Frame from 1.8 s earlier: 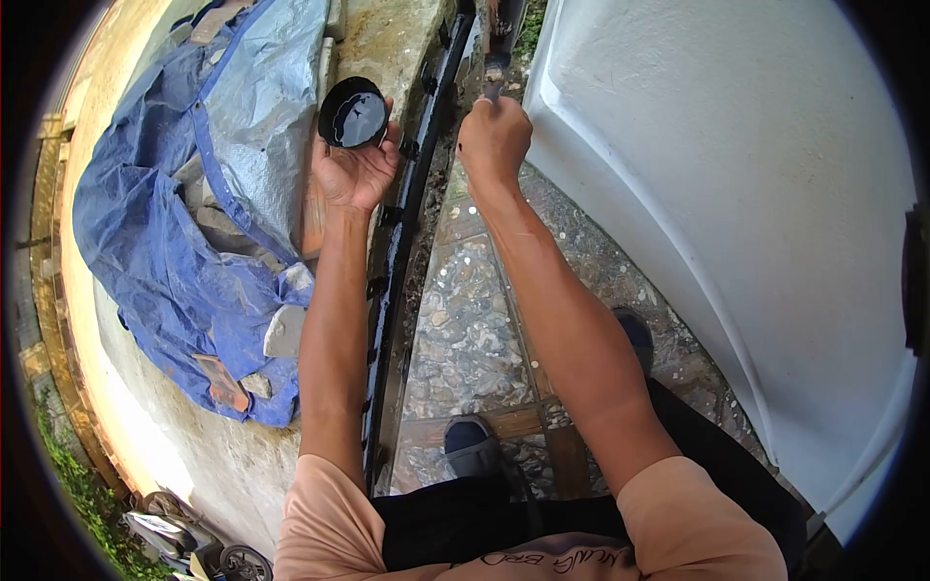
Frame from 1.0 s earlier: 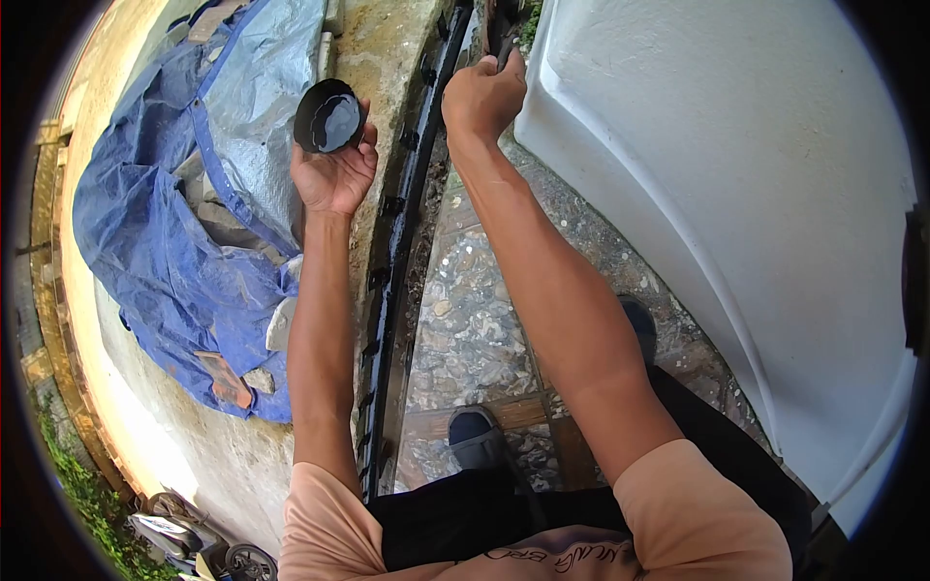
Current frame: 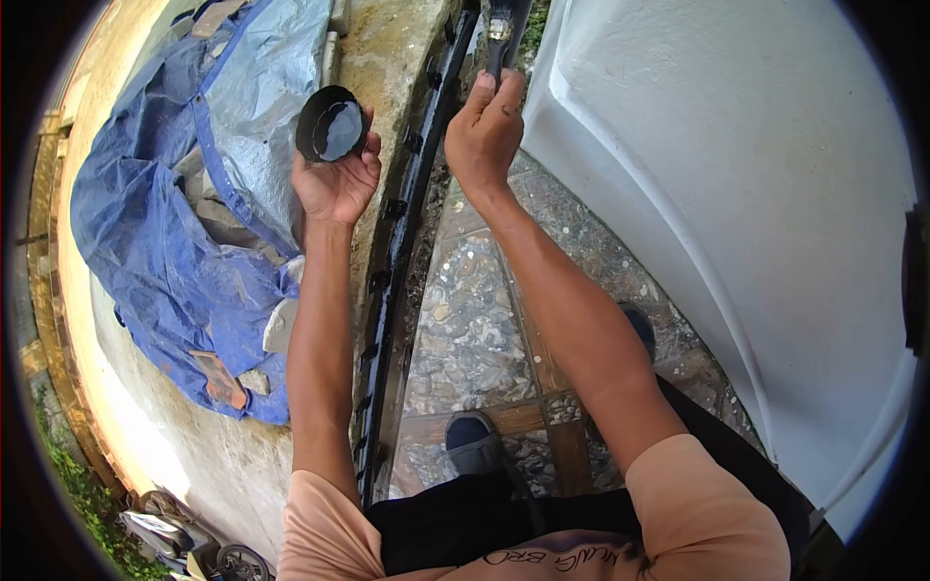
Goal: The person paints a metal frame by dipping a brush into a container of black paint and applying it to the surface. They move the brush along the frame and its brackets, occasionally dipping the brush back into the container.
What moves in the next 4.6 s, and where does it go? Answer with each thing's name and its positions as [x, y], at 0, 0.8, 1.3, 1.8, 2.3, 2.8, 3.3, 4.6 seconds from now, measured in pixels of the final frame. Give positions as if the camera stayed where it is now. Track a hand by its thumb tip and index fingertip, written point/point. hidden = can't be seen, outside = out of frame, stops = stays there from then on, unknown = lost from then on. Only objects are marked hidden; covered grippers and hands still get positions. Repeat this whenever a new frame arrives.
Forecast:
small black paint cup: [331, 125] [324, 165] [332, 165] [338, 165] [323, 165] [317, 178] [310, 184] [141, 363]
paintbrush with dark handle: [497, 46] [478, 115] [486, 107] [487, 64] outside [500, 72] [523, 22] outside
left hand: [302, 132]/[349, 103] [295, 173]/[338, 143] [305, 173]/[346, 145] [310, 172]/[351, 142] [296, 172]/[338, 140] [289, 183]/[331, 150] [280, 187]/[325, 154] [121, 369]/[135, 319]
right hand: [481, 77]/[490, 78] [469, 125]/[458, 136] [477, 114]/[463, 125] [470, 83]/[464, 84] [479, 0]/[458, 6] [492, 89]/[490, 95] [518, 28]/[491, 45] outside

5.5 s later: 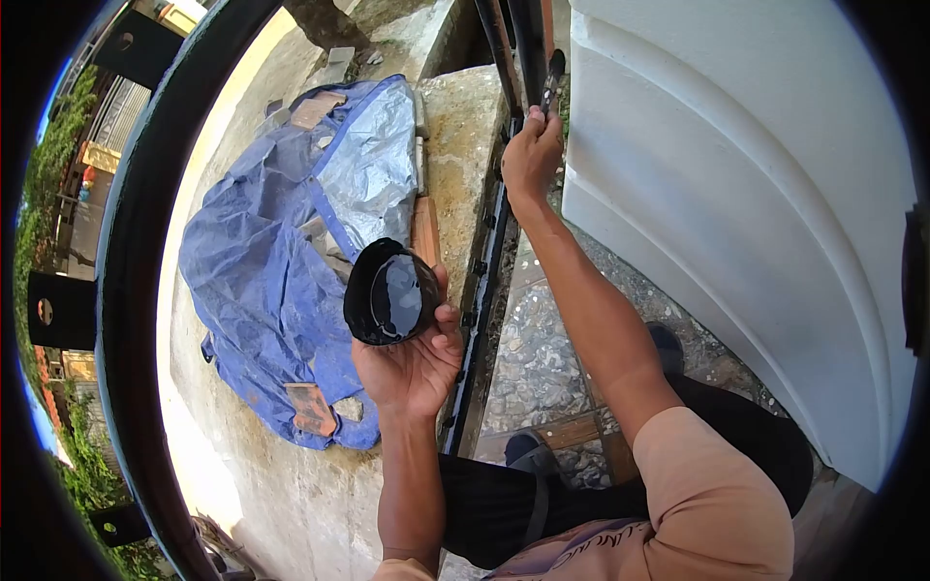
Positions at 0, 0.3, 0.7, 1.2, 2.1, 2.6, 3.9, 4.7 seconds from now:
small black paint cup: [391, 292] [394, 291] [400, 287] [408, 286] [421, 271] [413, 277] [414, 276] [402, 281]
paintbrush with dark handle: [549, 96] [544, 109] [545, 122] [544, 154] [540, 178] [529, 197] [524, 153] [515, 131]
left hand: [362, 295]/[406, 257] [366, 295]/[407, 254] [370, 290]/[413, 249] [382, 285]/[424, 245] [406, 267]/[436, 235] [399, 273]/[429, 238] [396, 272]/[428, 237] [379, 279]/[415, 242]
right hand: [536, 108]/[533, 111] [542, 114]/[528, 118] [544, 134]/[530, 133] [542, 158]/[534, 157] [545, 180]/[538, 182] [522, 199]/[516, 206] [515, 155]/[510, 157] [510, 137]/[505, 141]

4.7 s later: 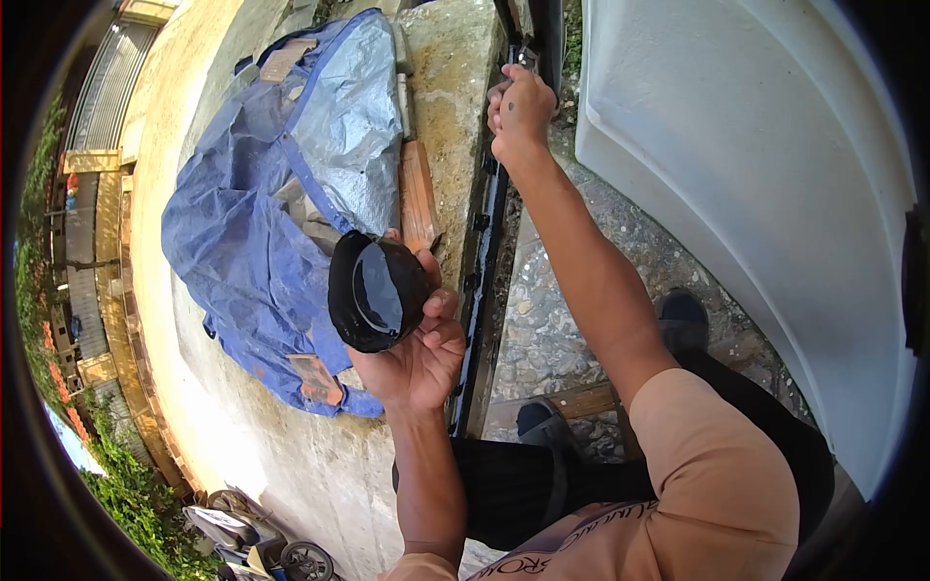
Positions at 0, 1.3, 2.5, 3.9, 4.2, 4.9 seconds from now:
small black paint cup: [378, 290] [352, 334] [351, 337] [335, 368] stops
paintbrush with dark handle: [519, 62] outside hidden hidden hidden hidden
left hand: [347, 292]/[390, 233] [326, 342]/[355, 279] [323, 344]/[354, 285] [313, 375]/[335, 328] [308, 380]/[328, 332] [316, 379]/[337, 332]
right hand: [512, 71]/[506, 76] outside unknown

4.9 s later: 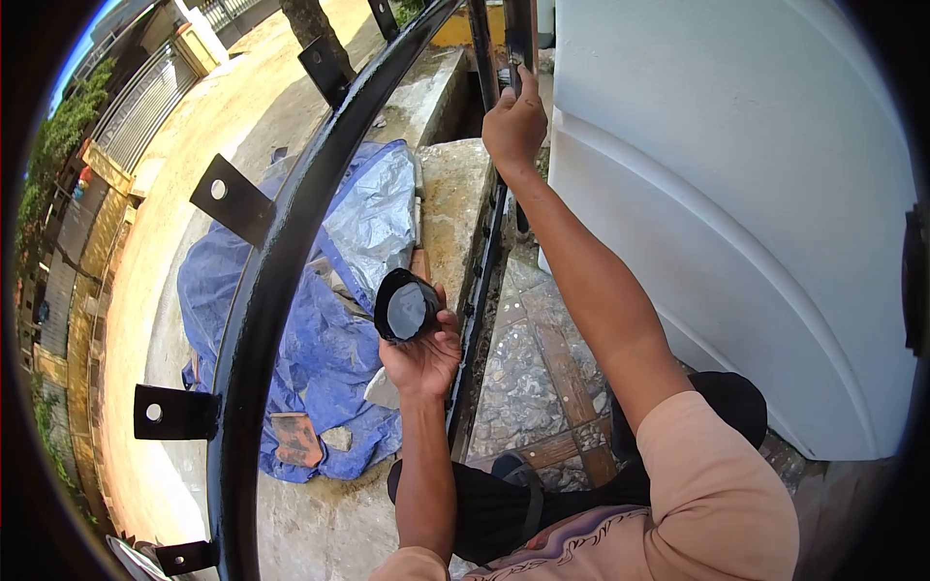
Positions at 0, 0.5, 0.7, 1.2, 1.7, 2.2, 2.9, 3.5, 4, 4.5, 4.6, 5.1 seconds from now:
small black paint cup: [407, 306] [412, 305] [415, 302] [424, 285] [430, 282] [433, 279] [434, 280] [434, 280] [438, 280] [434, 283] [432, 284] [425, 289]
paintbrush with dark handle: [514, 76] [534, 187] [532, 225] [523, 240] [514, 248] [519, 255] [511, 242] [527, 251] [528, 249] [515, 222] [513, 213] [508, 206]
left hand: [392, 312]/[416, 282] [396, 308]/[422, 278] [398, 301]/[426, 276] [410, 282]/[432, 259] [415, 278]/[438, 257] [420, 275]/[440, 254] unknown
right hand: [512, 87]/[528, 68] [528, 199]/[537, 190] [527, 231]/[529, 229] [521, 245]/[515, 245] [512, 253]/[510, 252] [518, 261]/[512, 259] [515, 249]/[508, 246] [523, 255]/[515, 254] [521, 254]/[518, 255] [514, 225]/[508, 229] [510, 222]/[503, 223] [506, 217]/[503, 215]

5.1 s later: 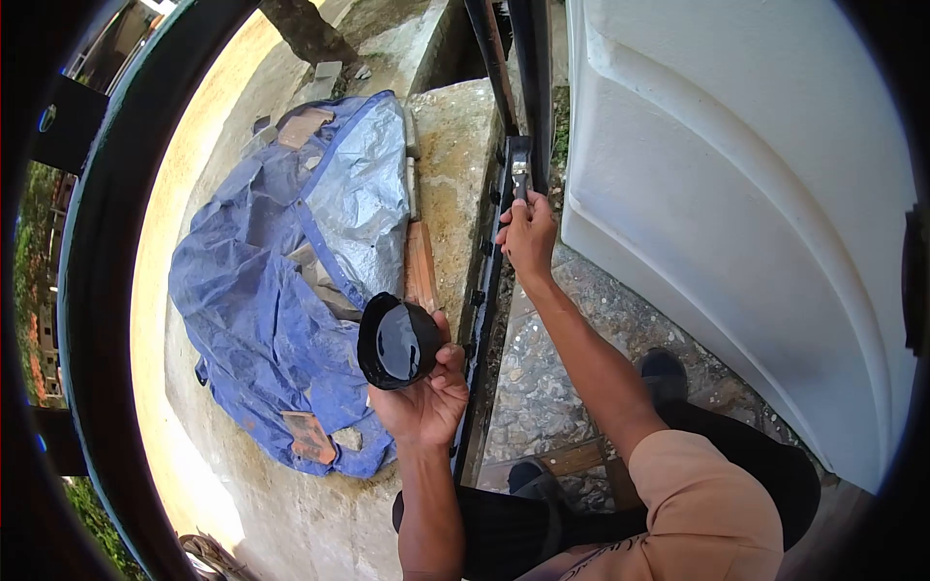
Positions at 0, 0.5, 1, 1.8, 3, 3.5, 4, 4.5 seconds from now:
small black paint cup: [400, 341] [388, 357] [390, 357] [389, 367] [387, 365] [383, 365] [409, 383] [414, 347]
paintbrush with dark handle: [520, 180] [536, 71] [549, 99] [555, 99] [551, 146] [621, 243] hidden outside
left hand: [374, 342]/[407, 305] [368, 363]/[395, 319] [366, 360]/[397, 319] [372, 374]/[398, 328] [362, 368]/[396, 332] [348, 376]/[386, 336] [346, 407]/[406, 353] [326, 390]/[410, 306]
right hand: [518, 198]/[513, 193] [537, 86]/[515, 94] [550, 111]/[534, 116] [554, 116]/[552, 104] [560, 164]/[539, 150] [608, 305]/[598, 231] unknown

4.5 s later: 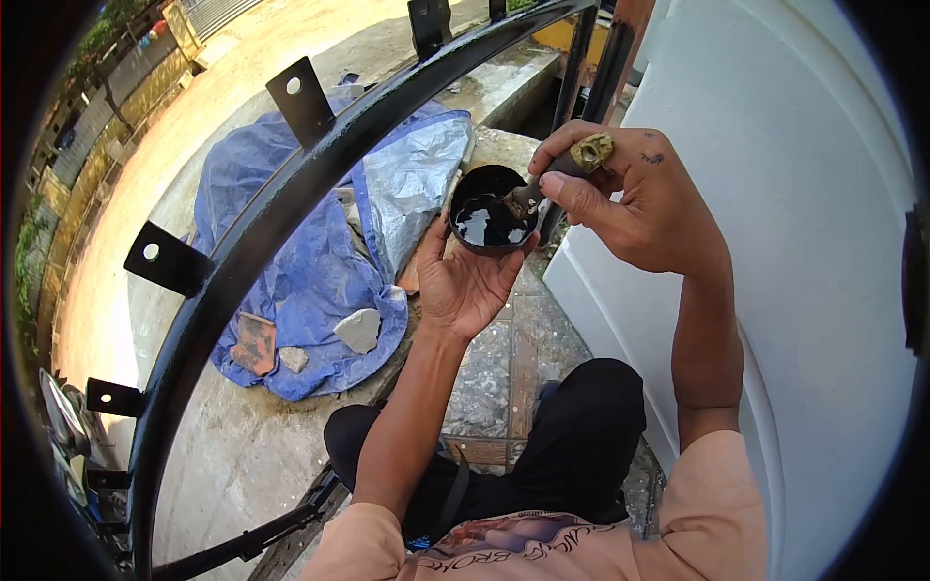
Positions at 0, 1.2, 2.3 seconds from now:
small black paint cup: [493, 211] [593, 44] hidden
paintbrush with dark handle: [549, 180] outside hidden
left hand: [439, 212]/[499, 196] [554, 33]/[588, 43] unknown
right hand: [549, 184]/[545, 177] outside unknown

